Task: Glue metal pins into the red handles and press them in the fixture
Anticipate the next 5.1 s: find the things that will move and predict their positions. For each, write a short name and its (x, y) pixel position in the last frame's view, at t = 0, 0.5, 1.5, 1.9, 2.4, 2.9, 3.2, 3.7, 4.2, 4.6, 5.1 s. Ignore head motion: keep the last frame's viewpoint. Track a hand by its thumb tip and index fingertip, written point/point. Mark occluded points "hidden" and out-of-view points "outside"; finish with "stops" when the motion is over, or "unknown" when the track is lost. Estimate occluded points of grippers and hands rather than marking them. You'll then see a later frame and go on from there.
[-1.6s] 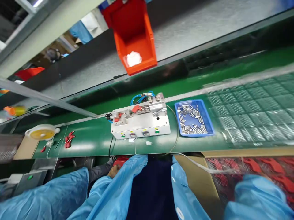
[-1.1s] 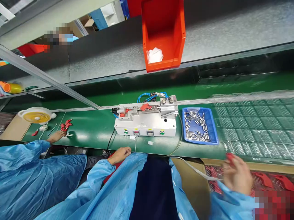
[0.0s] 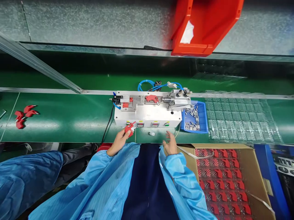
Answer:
red plastic handle: (129, 128) (133, 129) (135, 137) (135, 138) (134, 137) (133, 136) (129, 135) (121, 135) stops
small white glue bottle: (152, 134) (153, 132) (155, 143) (155, 144) (155, 140) (157, 135) stops
left hand: (131, 130)/(133, 132) (133, 128)/(135, 130) (136, 138)/(136, 140) (136, 139)/(136, 140) (135, 138)/(136, 138) (133, 136)/(135, 136) (129, 135)/(130, 137) (124, 133)/(124, 135) stops
right hand: (162, 139)/(164, 131) (149, 132)/(149, 131) (151, 141)/(150, 141) (150, 143)/(150, 141) (152, 139)/(151, 138) (154, 133)/(156, 132) (157, 138)/(158, 130) (162, 139)/(162, 134) (162, 121)/(162, 118) (164, 100)/(164, 106) (158, 101)/(159, 106)

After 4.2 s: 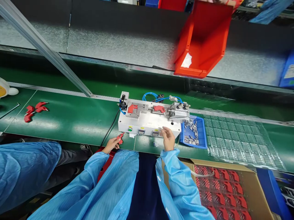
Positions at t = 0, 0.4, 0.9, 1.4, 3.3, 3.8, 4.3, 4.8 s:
red plastic handle: (159, 109) (159, 109) (154, 109) (136, 112) (70, 120) stops
right hand: (162, 129)/(162, 128) (165, 110)/(164, 116) (160, 110)/(160, 116) (143, 111)/(146, 117) (145, 134)/(144, 138) (141, 135)/(141, 139) (143, 137)/(143, 141) (168, 138)/(165, 140)

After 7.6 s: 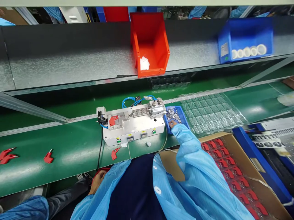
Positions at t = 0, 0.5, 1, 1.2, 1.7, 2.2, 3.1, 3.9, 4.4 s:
red plastic handle: (113, 120) (113, 120) (113, 120) (113, 120) (113, 120) (113, 120) hidden (119, 158) (120, 156)
small metal pin: hidden hidden (161, 127) (150, 133) (128, 114) (123, 112) hidden hidden hidden
left hand: (106, 173)/(107, 175) (105, 173)/(106, 176) (119, 158)/(120, 157) (118, 134)/(120, 131) (120, 131)/(119, 120) (120, 131)/(119, 120) (113, 116)/(115, 112) (119, 154)/(125, 148) (121, 151)/(126, 146)
right hand: (165, 120)/(167, 118) (167, 116)/(168, 121) (161, 126)/(161, 125) (150, 130)/(152, 132) (128, 115)/(128, 115) (123, 113)/(121, 112) (141, 143)/(139, 142) (125, 154)/(129, 150) (125, 152)/(130, 150)

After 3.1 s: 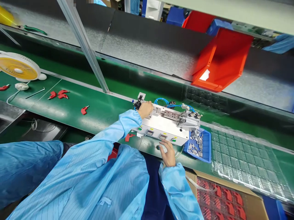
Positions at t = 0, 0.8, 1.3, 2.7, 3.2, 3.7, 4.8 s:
red plastic handle: hidden (157, 141) (157, 140) (151, 140) (150, 142) (151, 144) (153, 138)
left hand: (148, 107)/(150, 106) (156, 138)/(156, 138) (156, 137)/(157, 137) (152, 137)/(152, 133) (152, 140)/(151, 135) (153, 141)/(151, 137) (155, 133)/(154, 137)
right hand: (160, 144)/(158, 143) (159, 141)/(159, 141) (159, 140)/(160, 142) (155, 137)/(151, 138) (152, 139)/(150, 142) (153, 142)/(151, 144) (155, 138)/(154, 142)

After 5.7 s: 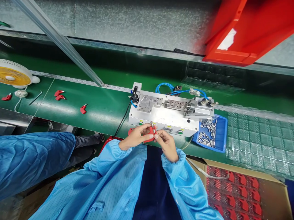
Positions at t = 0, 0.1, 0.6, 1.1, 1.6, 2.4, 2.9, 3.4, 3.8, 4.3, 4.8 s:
red plastic handle: (130, 131) (130, 131) (130, 131) (130, 131) (130, 131) (130, 131) (130, 131) (131, 131) (134, 130) (148, 100) (144, 104)
red plastic handle: (150, 135) (149, 135) (147, 138) (143, 137) (143, 137) (103, 117) (100, 115) (98, 113) stops
left hand: (155, 134)/(156, 129) (152, 132)/(156, 129) (149, 134)/(150, 131) (147, 140)/(150, 134) (145, 140)/(148, 133) (101, 118)/(97, 114) unknown
right hand: (154, 133)/(155, 138) (155, 134)/(154, 138) (150, 136)/(148, 137) (151, 138)/(151, 136) (153, 139)/(154, 136) (159, 141)/(158, 139) (170, 153)/(170, 155) (189, 166)/(186, 167) (174, 151)/(173, 152) (178, 153)/(176, 153) (177, 134)/(176, 130)

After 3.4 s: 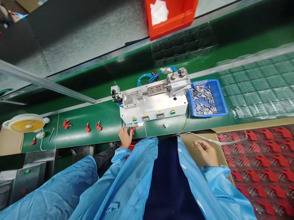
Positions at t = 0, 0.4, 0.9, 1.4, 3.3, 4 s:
red plastic handle: (132, 130) (133, 128) (132, 97) (130, 102) stops
red plastic handle: hidden hidden hidden hidden outside (146, 136)
left hand: (131, 131)/(129, 127) (132, 127)/(132, 123) (131, 98)/(131, 95) (134, 113)/(135, 110) (162, 139)/(157, 141) (147, 130)/(148, 131)
right hand: (193, 140)/(194, 143) (174, 132)/(175, 133) (176, 132)/(177, 133) (170, 115)/(169, 112) outside/(287, 139) (170, 131)/(169, 124)

